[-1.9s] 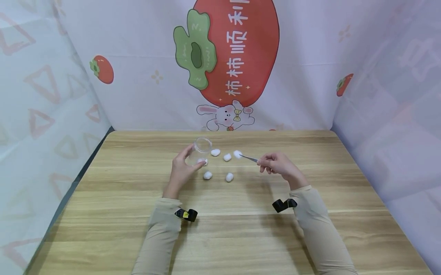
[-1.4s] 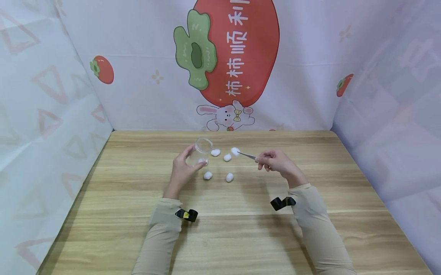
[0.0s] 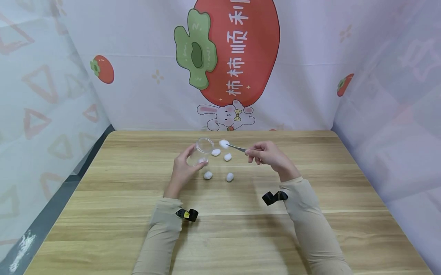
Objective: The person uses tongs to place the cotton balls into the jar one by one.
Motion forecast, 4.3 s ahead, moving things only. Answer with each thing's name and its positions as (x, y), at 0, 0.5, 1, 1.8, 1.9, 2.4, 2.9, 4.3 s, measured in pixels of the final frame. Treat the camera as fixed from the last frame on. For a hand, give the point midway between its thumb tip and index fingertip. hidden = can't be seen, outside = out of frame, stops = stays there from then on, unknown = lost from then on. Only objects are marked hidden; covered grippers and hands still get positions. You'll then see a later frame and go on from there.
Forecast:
metal tweezers: (238, 148) (235, 147) (232, 146) (228, 146) (227, 146) (224, 146) (222, 147) (221, 149)
white cotton ball: (224, 144) (220, 143) (217, 142) (212, 142) (212, 142) (209, 142) (208, 143) (197, 162)
right hand: (248, 154) (244, 153) (240, 152) (236, 151) (235, 152) (232, 152) (230, 152) (229, 154)

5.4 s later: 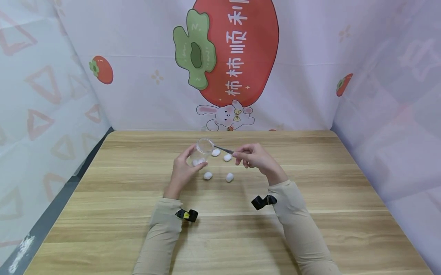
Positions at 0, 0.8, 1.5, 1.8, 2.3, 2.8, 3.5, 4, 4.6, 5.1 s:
metal tweezers: (226, 150) (232, 154) (235, 158) (237, 160) (239, 163) (241, 167) (242, 174) (242, 176) (241, 178) (239, 179)
right hand: (234, 157) (239, 160) (242, 165) (243, 167) (246, 169) (248, 174) (249, 179) (249, 181) stops

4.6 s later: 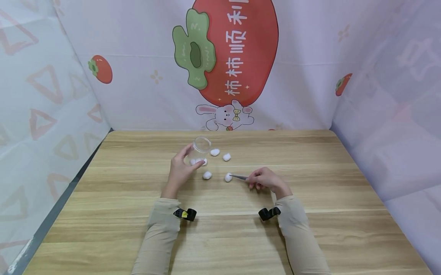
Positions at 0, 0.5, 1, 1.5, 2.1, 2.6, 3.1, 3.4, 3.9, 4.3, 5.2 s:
metal tweezers: (240, 177) (238, 178) (238, 179) (238, 178) (240, 176) (240, 170) (239, 167) (239, 164) (239, 161) (237, 158) (234, 152)
white cotton ball: (228, 177) (227, 177) (227, 177) (227, 177) (227, 173) (227, 169) (226, 165) (226, 162) (225, 159) (224, 155) (221, 149)
right hand: (247, 183) (246, 184) (246, 183) (246, 183) (247, 180) (247, 176) (247, 173) (247, 170) (246, 167) (245, 164) (243, 159)

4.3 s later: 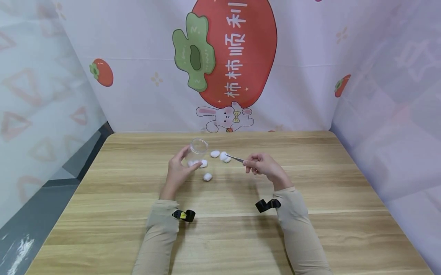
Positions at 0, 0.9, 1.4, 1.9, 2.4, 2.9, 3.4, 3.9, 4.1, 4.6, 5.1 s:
metal tweezers: (237, 159) (234, 154) (233, 150) (231, 148) (228, 147) (225, 146) (222, 147) (220, 148) (219, 148) (218, 148) (215, 148)
white cotton ball: (223, 156) (220, 150) (218, 146) (216, 145) (213, 144) (209, 143) (207, 144) (205, 145) (205, 145) (203, 145) (201, 145)
right hand: (244, 165) (242, 160) (241, 156) (239, 154) (235, 153) (232, 153) (230, 153) (227, 154) (227, 154) (225, 154) (223, 154)

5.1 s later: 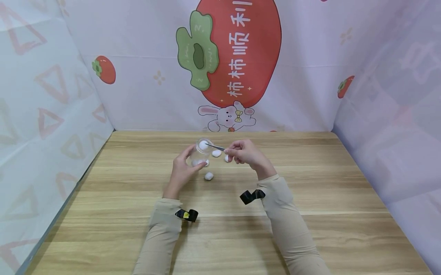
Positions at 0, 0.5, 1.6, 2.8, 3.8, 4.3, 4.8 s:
metal tweezers: (218, 147) (216, 148) (218, 147) (225, 150) (227, 157) (226, 162) (226, 164)
white cotton ball: (203, 144) (200, 158) (199, 157) stops
right hand: (225, 154) (224, 153) (225, 154) (232, 158) (233, 164) (233, 168) (232, 171)

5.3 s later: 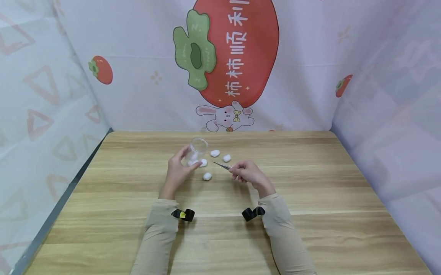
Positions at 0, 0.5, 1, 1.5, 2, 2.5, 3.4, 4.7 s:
metal tweezers: (224, 167) (223, 169) (223, 170) (222, 173) (222, 176) (221, 177) (221, 178) (217, 177)
right hand: (231, 173) (229, 175) (229, 177) (228, 179) (228, 181) (227, 182) (226, 183) (223, 182)

